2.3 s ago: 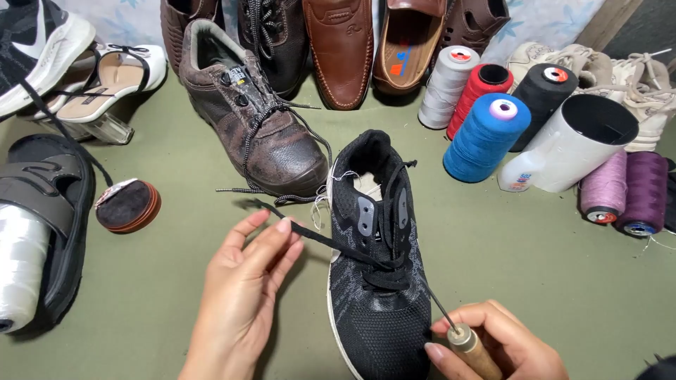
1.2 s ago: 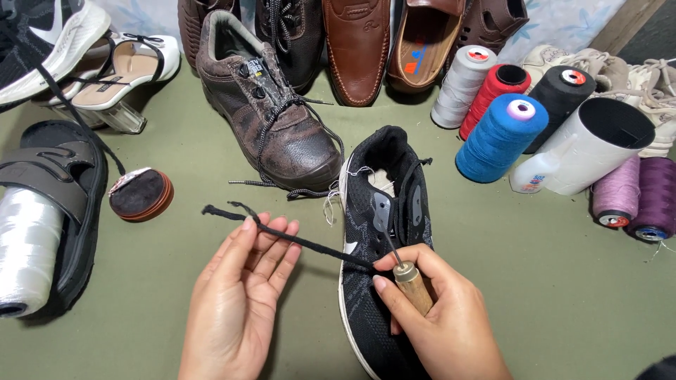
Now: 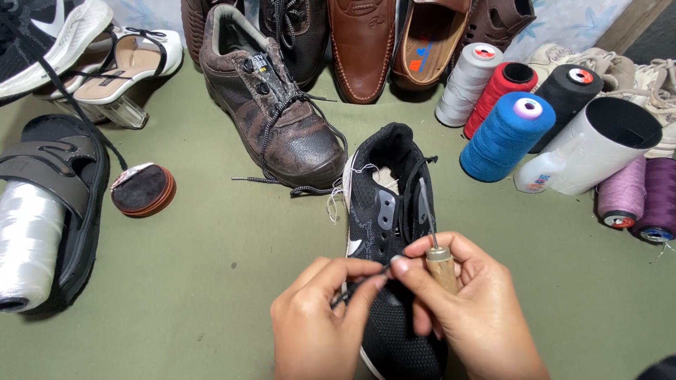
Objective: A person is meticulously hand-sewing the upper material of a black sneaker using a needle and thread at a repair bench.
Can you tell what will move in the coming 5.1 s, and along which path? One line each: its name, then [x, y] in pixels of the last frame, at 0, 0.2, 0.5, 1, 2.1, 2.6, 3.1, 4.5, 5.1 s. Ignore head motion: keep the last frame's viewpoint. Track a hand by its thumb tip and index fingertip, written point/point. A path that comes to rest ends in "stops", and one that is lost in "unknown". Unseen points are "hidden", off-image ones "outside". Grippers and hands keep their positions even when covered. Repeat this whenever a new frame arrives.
black knit sneaker: [393, 241] [393, 241] [393, 241] [400, 249] [400, 247] [400, 246] [400, 247] [399, 253] [395, 254]
wooden-handled awl: [439, 258] [444, 280] [448, 296] [450, 291] [441, 298] [437, 297] [433, 294] [425, 293] [416, 293]
black shoelace: [376, 274] [382, 276] [386, 274] [393, 272] [393, 273] [391, 272] [376, 279] stops
left hand: [382, 275]/[381, 272] [359, 262]/[363, 264] [368, 261]/[367, 263] [375, 262]/[375, 257] [377, 260]/[374, 258] [377, 257]/[373, 259] [380, 225]/[374, 214] [374, 251]/[378, 204] [377, 252]/[380, 203]
right hand: [398, 260]/[406, 258] [434, 271]/[424, 256] [434, 292]/[428, 294] [436, 292]/[432, 289] [429, 297]/[429, 290] [426, 301]/[426, 293] [415, 296]/[431, 299] [405, 280]/[428, 284] [403, 298]/[429, 303]

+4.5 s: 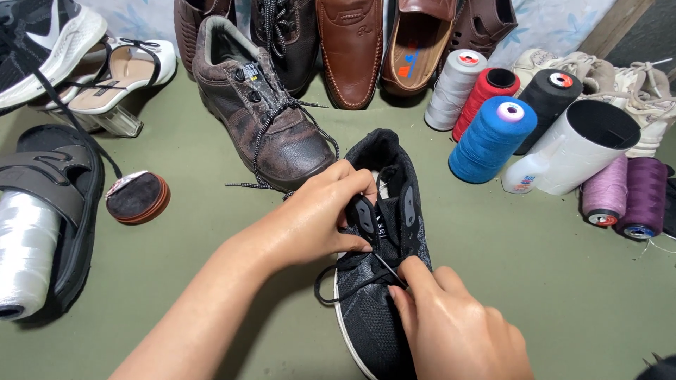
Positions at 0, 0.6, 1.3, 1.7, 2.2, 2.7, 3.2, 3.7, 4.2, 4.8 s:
wooden-handled awl: [413, 292] [405, 293] [398, 286] [399, 289] [398, 293] [396, 293] [399, 295] [376, 308] [371, 300] [361, 314]
left hand: [364, 253]/[367, 206] [366, 254]/[369, 206] [370, 241]/[356, 218] [369, 253]/[355, 218] [370, 252]/[359, 216] [371, 241]/[352, 218] [371, 243]/[349, 221] [365, 239]/[356, 225] [363, 241]/[353, 230] [373, 258]/[359, 232]
right hand: [394, 281]/[416, 284] [393, 298]/[418, 302] [391, 264]/[412, 278] [399, 282]/[412, 300] [405, 286]/[410, 307] [437, 312]/[402, 300] [403, 297]/[405, 282] [386, 291]/[377, 269] [382, 281]/[381, 274] [375, 303]/[374, 290]

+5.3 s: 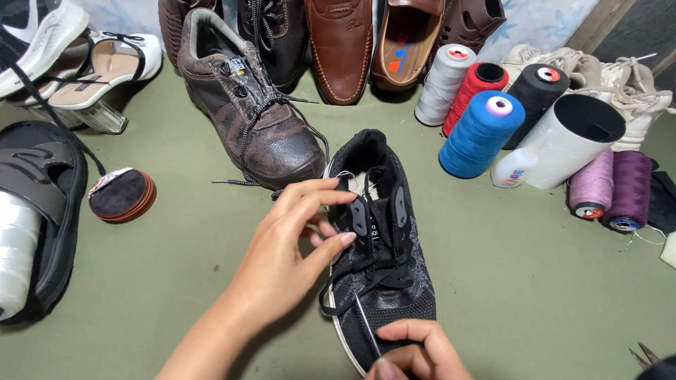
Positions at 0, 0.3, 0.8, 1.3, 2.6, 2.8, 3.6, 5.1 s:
wooden-handled awl: [375, 350] [490, 313] hidden hidden [500, 306] stops
black shoelace: [374, 274] [374, 269] [376, 269] [377, 261] [382, 260] [382, 260] [382, 260] [379, 247]
left hand: [347, 235]/[354, 205] [357, 269]/[352, 259] [356, 265]/[355, 264] [400, 300]/[354, 231] [378, 251]/[359, 200] [364, 229]/[347, 219] [386, 200]/[382, 207] [302, 235]/[303, 244]
right hand: [380, 369]/[387, 337] [477, 314]/[478, 295] [419, 276]/[408, 261] [399, 229]/[402, 224] [400, 313]/[419, 251] [402, 314]/[420, 256] [365, 359]/[341, 340] [434, 230]/[440, 230]

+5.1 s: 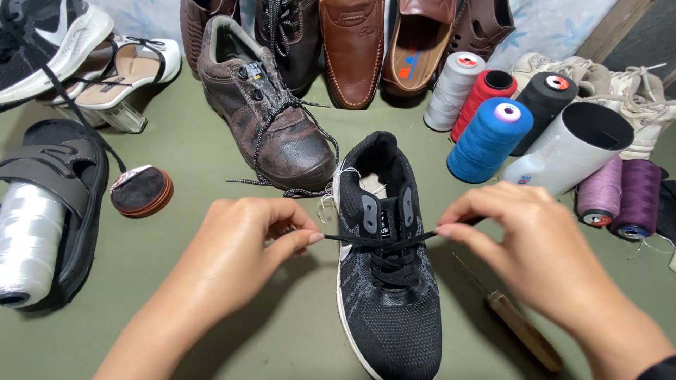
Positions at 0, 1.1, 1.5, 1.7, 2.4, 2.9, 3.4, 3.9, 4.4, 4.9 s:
left hand: [313, 236]/[313, 245] [450, 378]/[451, 319] [442, 357]/[453, 329] [429, 339]/[429, 315] [358, 253]/[355, 253] [335, 250]/[332, 257] [317, 246]/[319, 250] [318, 246]/[319, 252] [388, 325]/[352, 271] [392, 340]/[373, 282]
right hand: [441, 233]/[448, 234] [382, 216]/[383, 215] [383, 208]/[381, 206] [385, 213]/[382, 202] [416, 254]/[424, 256] [441, 226]/[447, 228] [387, 189]/[368, 186] [387, 208]/[396, 218] [382, 209]/[383, 212] [369, 210]/[374, 209]

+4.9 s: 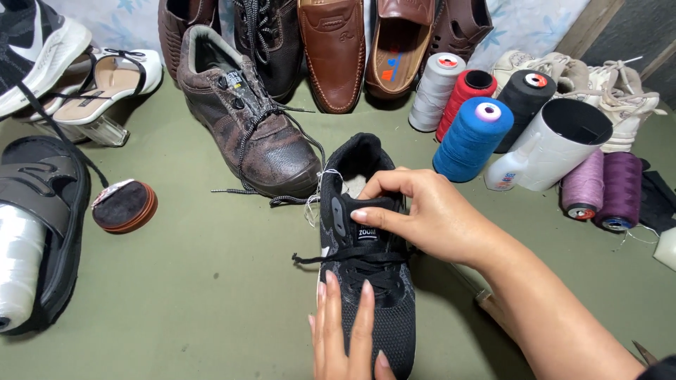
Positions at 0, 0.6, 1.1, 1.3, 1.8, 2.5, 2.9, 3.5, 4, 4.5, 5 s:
black knit sneaker: [367, 259] [366, 263] [369, 260] [373, 261] [373, 264] [374, 265] [378, 264] [378, 264] [372, 264] [378, 267] [379, 269]
black shoelace: [367, 263] [367, 263] [366, 264] [368, 265] [372, 267] [374, 269] [377, 273] [378, 270] [375, 271] [379, 273] [388, 275]
left hand: [384, 344]/[364, 286] [372, 254]/[359, 218] [396, 249]/[349, 201] [401, 251]/[355, 209] [399, 251]/[353, 215] [396, 245]/[370, 232] [401, 245]/[378, 224] [405, 240]/[384, 225] [401, 241]/[379, 216] [402, 256]/[374, 235] [366, 266]/[369, 218]
right hand: [356, 215]/[361, 213] [393, 202]/[395, 190] [395, 263]/[404, 261] [400, 252]/[409, 255] [410, 254]/[423, 245] [347, 298]/[321, 255] [318, 283]/[307, 301] [306, 280]/[300, 293] [398, 276]/[393, 265] [414, 265]/[422, 268] [437, 255]/[439, 265]

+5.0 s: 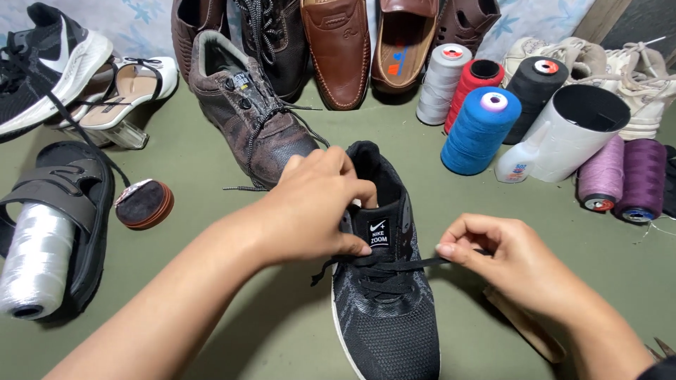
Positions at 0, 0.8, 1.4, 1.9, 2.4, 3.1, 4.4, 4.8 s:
wooden-handled awl: [505, 307] [505, 307] [516, 287] [441, 269] [434, 233] [424, 284] [432, 278] [430, 279]
left hand: [367, 261]/[370, 213] [376, 277]/[361, 214] [393, 247]/[353, 217] [396, 243]/[348, 214] [400, 254]/[351, 221] [390, 252]/[360, 237] [391, 240]/[393, 237] [397, 248]/[399, 239]
right hand: [440, 250]/[443, 260] [456, 236]/[457, 238] [504, 294]/[506, 274] [421, 277]/[427, 278] [415, 240]/[427, 247] [437, 295]/[416, 258] [440, 292]/[419, 257] [443, 291]/[419, 255]

